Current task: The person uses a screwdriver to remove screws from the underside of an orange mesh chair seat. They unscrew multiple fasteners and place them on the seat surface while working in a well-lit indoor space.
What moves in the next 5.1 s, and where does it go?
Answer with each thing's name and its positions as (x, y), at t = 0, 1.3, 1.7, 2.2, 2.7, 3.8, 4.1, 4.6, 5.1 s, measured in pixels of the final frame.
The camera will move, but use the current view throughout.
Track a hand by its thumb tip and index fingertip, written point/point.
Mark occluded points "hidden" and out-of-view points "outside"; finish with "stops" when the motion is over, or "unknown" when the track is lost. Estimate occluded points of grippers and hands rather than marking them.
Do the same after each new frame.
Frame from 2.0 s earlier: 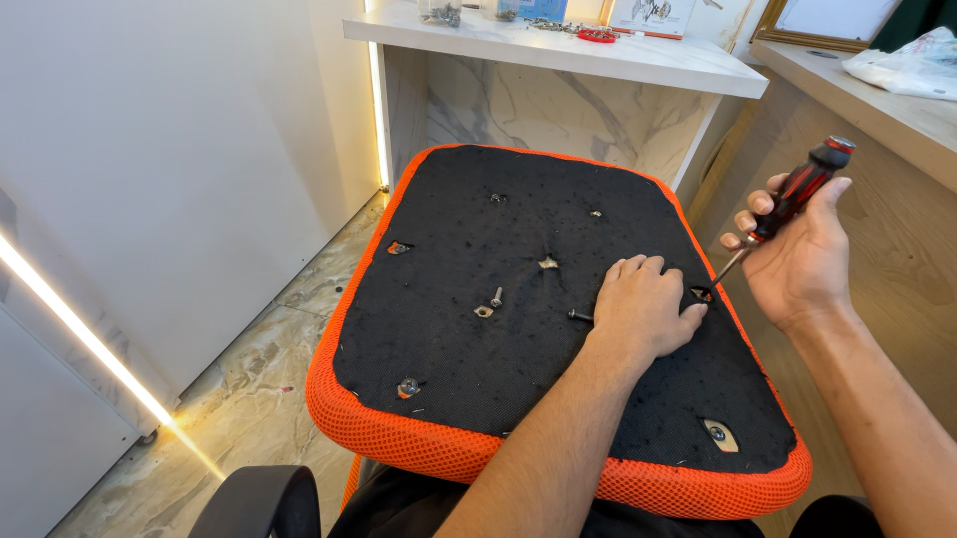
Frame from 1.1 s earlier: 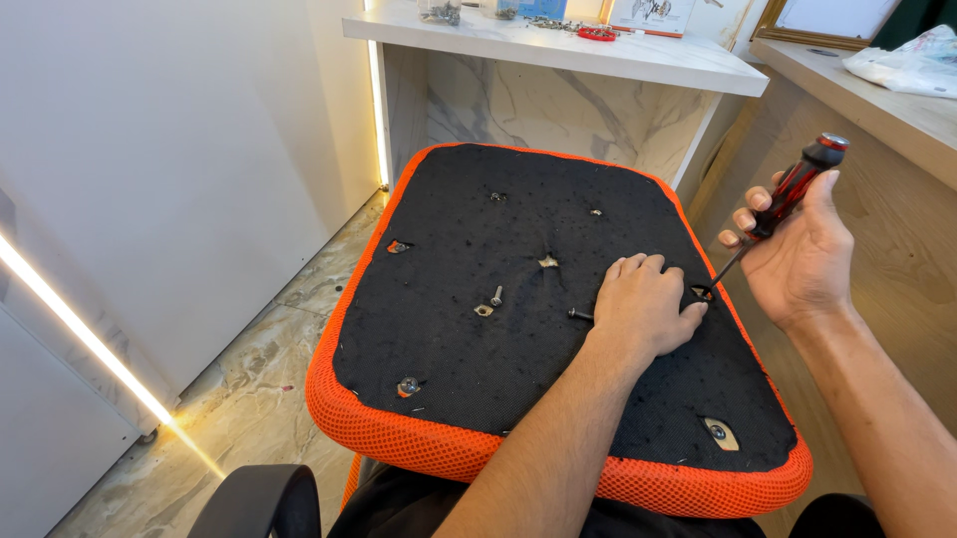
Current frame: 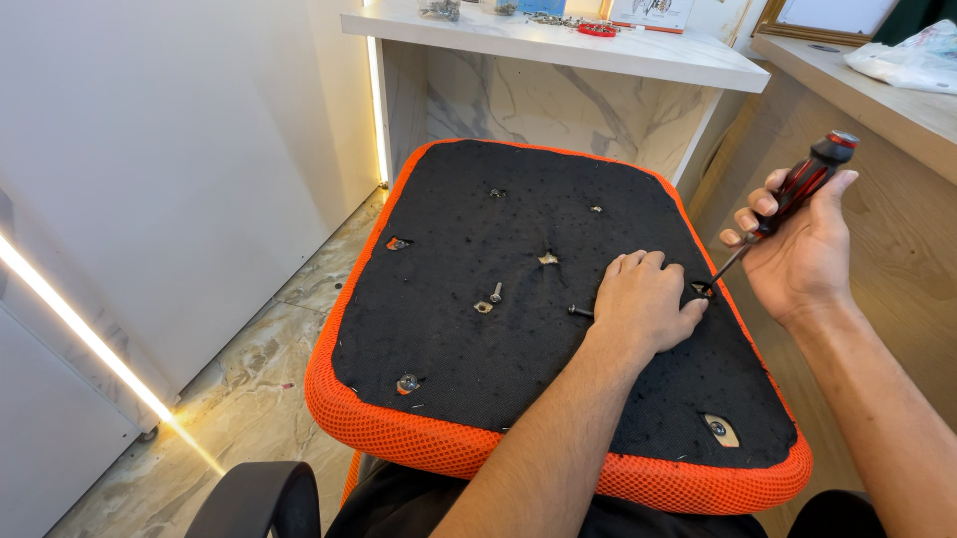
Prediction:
right hand: (864, 170)/(778, 196) (869, 171)/(788, 203) (867, 166)/(783, 195) (852, 172)/(784, 196) (868, 171)/(783, 197) (851, 171)/(782, 198) (844, 173)/(779, 192) stops

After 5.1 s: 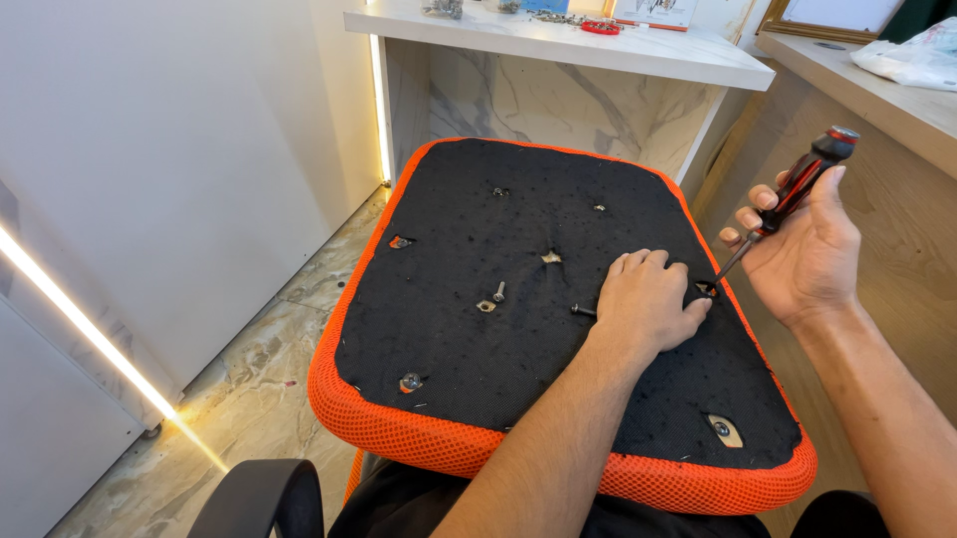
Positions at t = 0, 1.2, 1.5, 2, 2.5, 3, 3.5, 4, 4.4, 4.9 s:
right hand: (851, 171)/(787, 193) (872, 166)/(789, 177) (860, 162)/(786, 184) (852, 165)/(791, 184) (857, 163)/(778, 195) (861, 176)/(786, 192) (841, 173)/(772, 206) (838, 177)/(768, 193) stops

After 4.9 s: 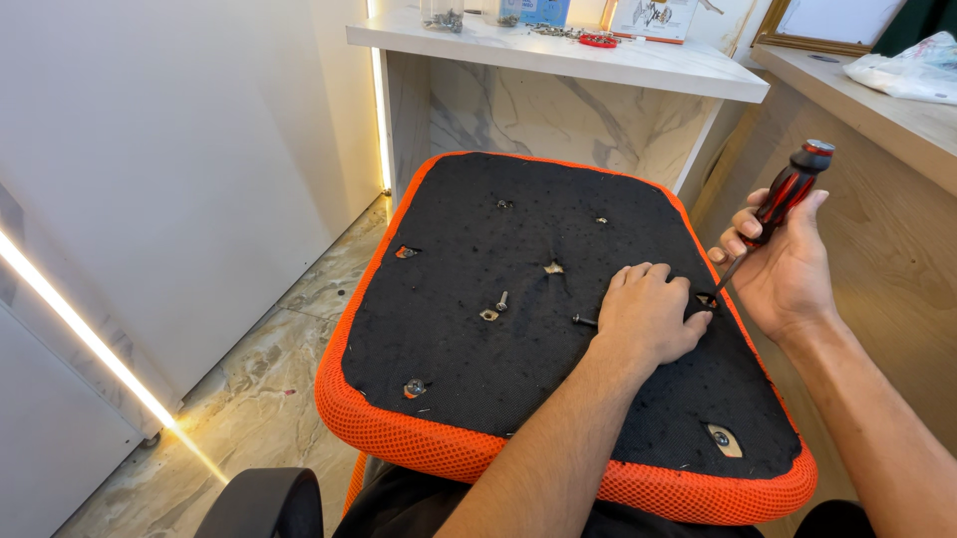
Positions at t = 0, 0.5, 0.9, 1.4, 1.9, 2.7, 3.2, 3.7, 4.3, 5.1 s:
red and black screwdriver: (772, 215) (778, 216) (775, 217) (788, 221) (819, 230) (820, 250) (818, 257) (810, 256) (874, 305) (857, 347)
dark metal screw: (709, 299) (708, 299) (708, 299) (709, 302) (705, 303) hidden hidden hidden (602, 295) (602, 295)
left hand: (708, 321)/(678, 300) (707, 320)/(678, 298) (706, 320)/(677, 298) (706, 320)/(701, 299) (710, 317)/(707, 296) (702, 318)/(707, 296) (705, 299)/(697, 288) (602, 293)/(586, 283) (694, 361)/(672, 330) (747, 453)/(733, 433)
right hand: (829, 188)/(758, 202) (833, 191)/(771, 204) (836, 186)/(765, 216) (852, 192)/(782, 214) (884, 216)/(824, 217) (906, 237)/(837, 242) (915, 249)/(840, 238) (904, 239)/(827, 239) (939, 276)/(869, 284) outside/(842, 330)

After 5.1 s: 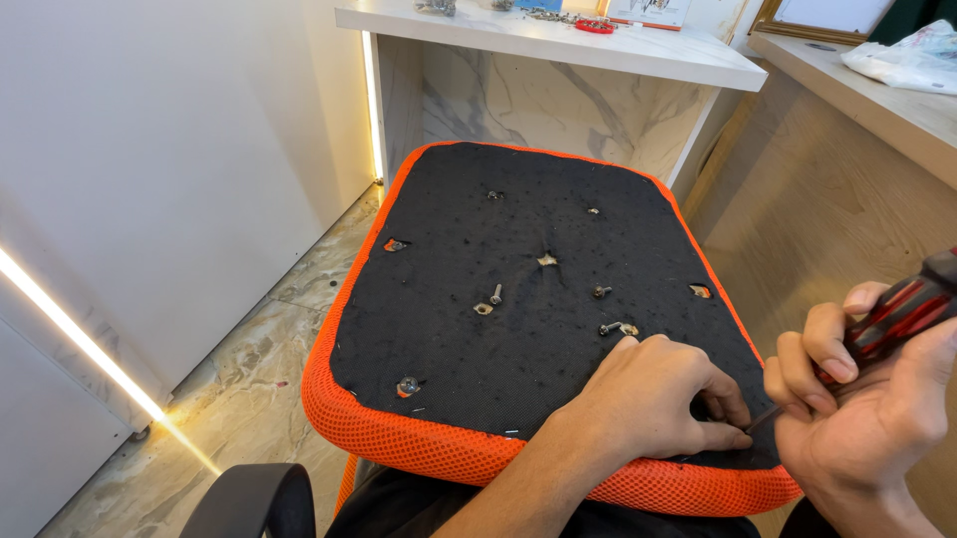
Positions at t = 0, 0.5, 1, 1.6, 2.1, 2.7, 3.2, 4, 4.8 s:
red and black screwdriver: (867, 344) (873, 345) (875, 371) (870, 352) (840, 325) (839, 324) (785, 325) (820, 324) (823, 323)
left hand: (749, 452)/(734, 431) (721, 536)/(767, 424) (697, 503)/(762, 432) (703, 395)/(731, 369) (699, 403)/(734, 397) (703, 413)/(736, 408) (695, 399)/(712, 387) (697, 378)/(672, 320) (687, 349)/(674, 323)
right hand: outside/(851, 325) (950, 317)/(877, 329) (954, 335)/(899, 333) outside/(872, 321) (916, 327)/(837, 300) (907, 317)/(827, 296) (837, 325)/(751, 302) (898, 301)/(794, 325) (892, 300)/(805, 323)

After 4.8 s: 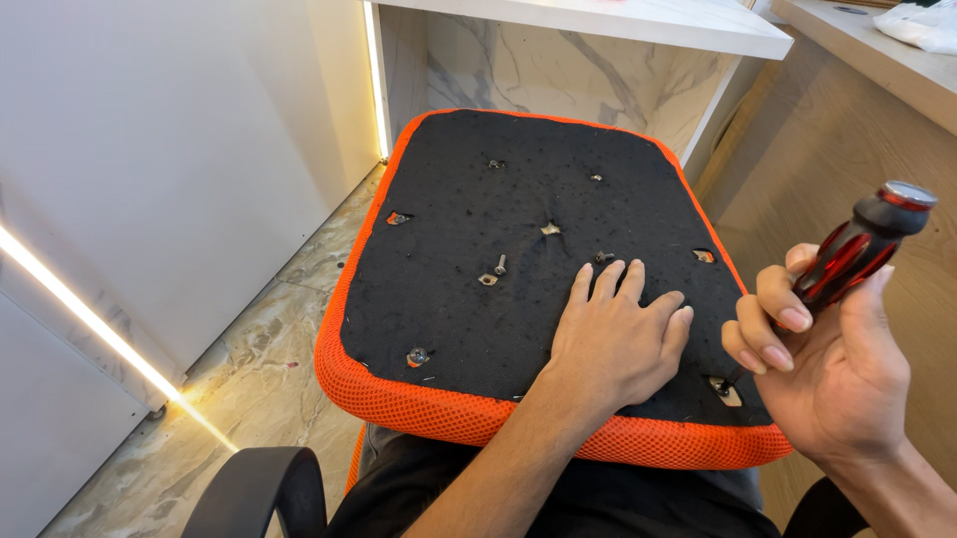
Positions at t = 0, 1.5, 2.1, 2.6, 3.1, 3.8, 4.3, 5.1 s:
red and black screwdriver: (821, 287) (820, 289) (821, 284) (831, 287) (820, 286) (823, 284) (841, 289) (804, 293)
left hand: (688, 318)/(676, 294) (721, 304)/(673, 346) (688, 340)/(681, 339) (678, 329)/(646, 328) (683, 333)/(646, 341) stops
right hand: (890, 263)/(803, 288) (932, 272)/(796, 285) (884, 274)/(806, 280) (896, 260)/(812, 297) (870, 277)/(804, 276) (889, 271)/(804, 281) (886, 253)/(817, 306) (869, 286)/(782, 295)

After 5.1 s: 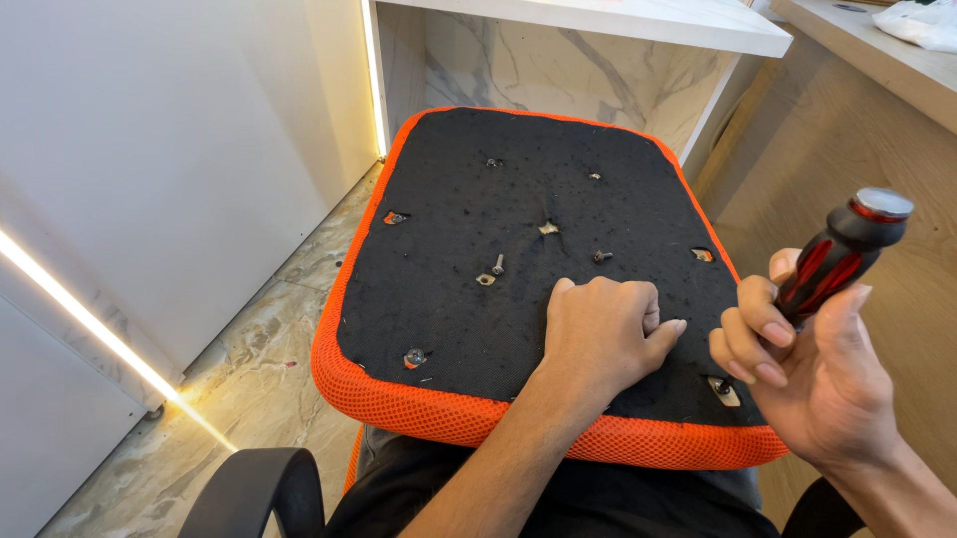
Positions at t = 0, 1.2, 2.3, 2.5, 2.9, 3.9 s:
red and black screwdriver: (803, 291) (814, 290) (825, 288) (820, 283) stops
right hand: (868, 284)/(782, 293) (892, 243)/(777, 280) (917, 268)/(801, 269) (896, 258)/(792, 272) (883, 246)/(802, 289) (888, 251)/(797, 272)

